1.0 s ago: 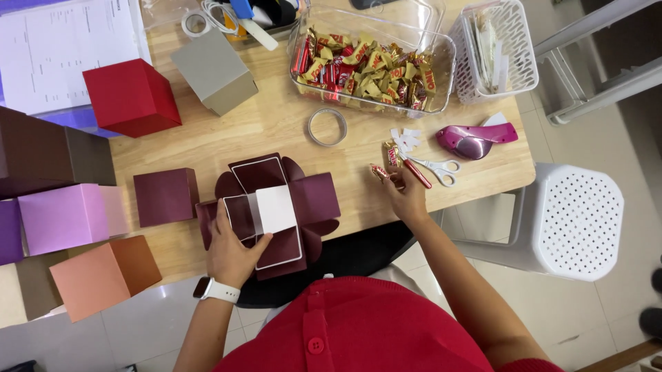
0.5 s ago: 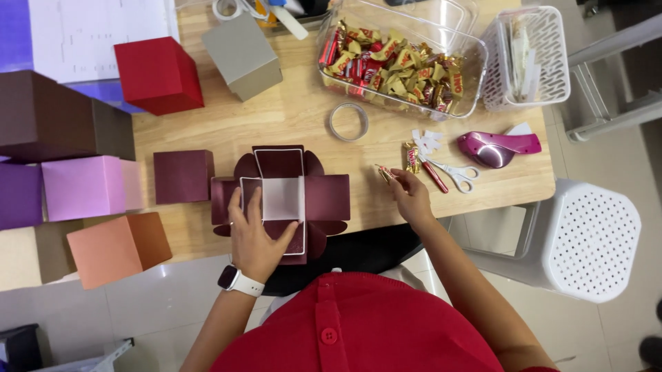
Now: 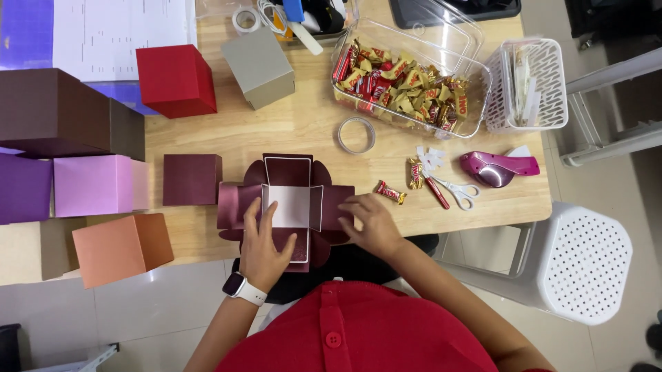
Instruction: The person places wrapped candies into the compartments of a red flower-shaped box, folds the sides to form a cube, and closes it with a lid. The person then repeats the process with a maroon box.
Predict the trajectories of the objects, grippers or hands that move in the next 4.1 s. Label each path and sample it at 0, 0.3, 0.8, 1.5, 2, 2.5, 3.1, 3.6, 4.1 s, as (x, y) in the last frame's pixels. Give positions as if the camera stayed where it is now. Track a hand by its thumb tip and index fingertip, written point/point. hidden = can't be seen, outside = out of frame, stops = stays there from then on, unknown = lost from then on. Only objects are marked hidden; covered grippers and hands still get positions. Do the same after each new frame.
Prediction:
maroon flower-shaped folding box: (289, 209) (289, 209) (291, 209) (296, 200) (296, 203) (298, 203) (301, 206) (302, 202) (304, 198)
left hand: (294, 235)/(275, 203) (258, 225)/(218, 199) (263, 234)/(229, 202) (285, 258)/(254, 176) (277, 243)/(259, 185) (286, 220)/(269, 204) (308, 251)/(279, 173) (295, 240)/(283, 181) (301, 237)/(269, 175)
right hand: (343, 217)/(341, 206) (335, 216)/(329, 206) (354, 230)/(350, 174) (340, 224)/(321, 155) (340, 219)/(316, 166) (325, 211)/(322, 185) (320, 217)/(306, 155) (322, 202)/(312, 168) (326, 215)/(331, 150)

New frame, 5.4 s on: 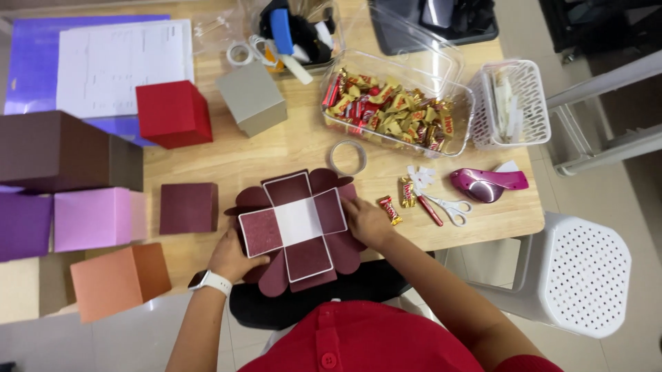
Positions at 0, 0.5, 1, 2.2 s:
small gold wrapped candy: hidden hidden (393, 107) (335, 190)
left hand: (273, 258)/(242, 229) (269, 256)/(249, 229) (262, 253)/(224, 221) (300, 221)/(287, 190)
right hand: (350, 217)/(340, 197) (390, 105)/(399, 112) (389, 120)/(395, 111) (357, 202)/(345, 199)

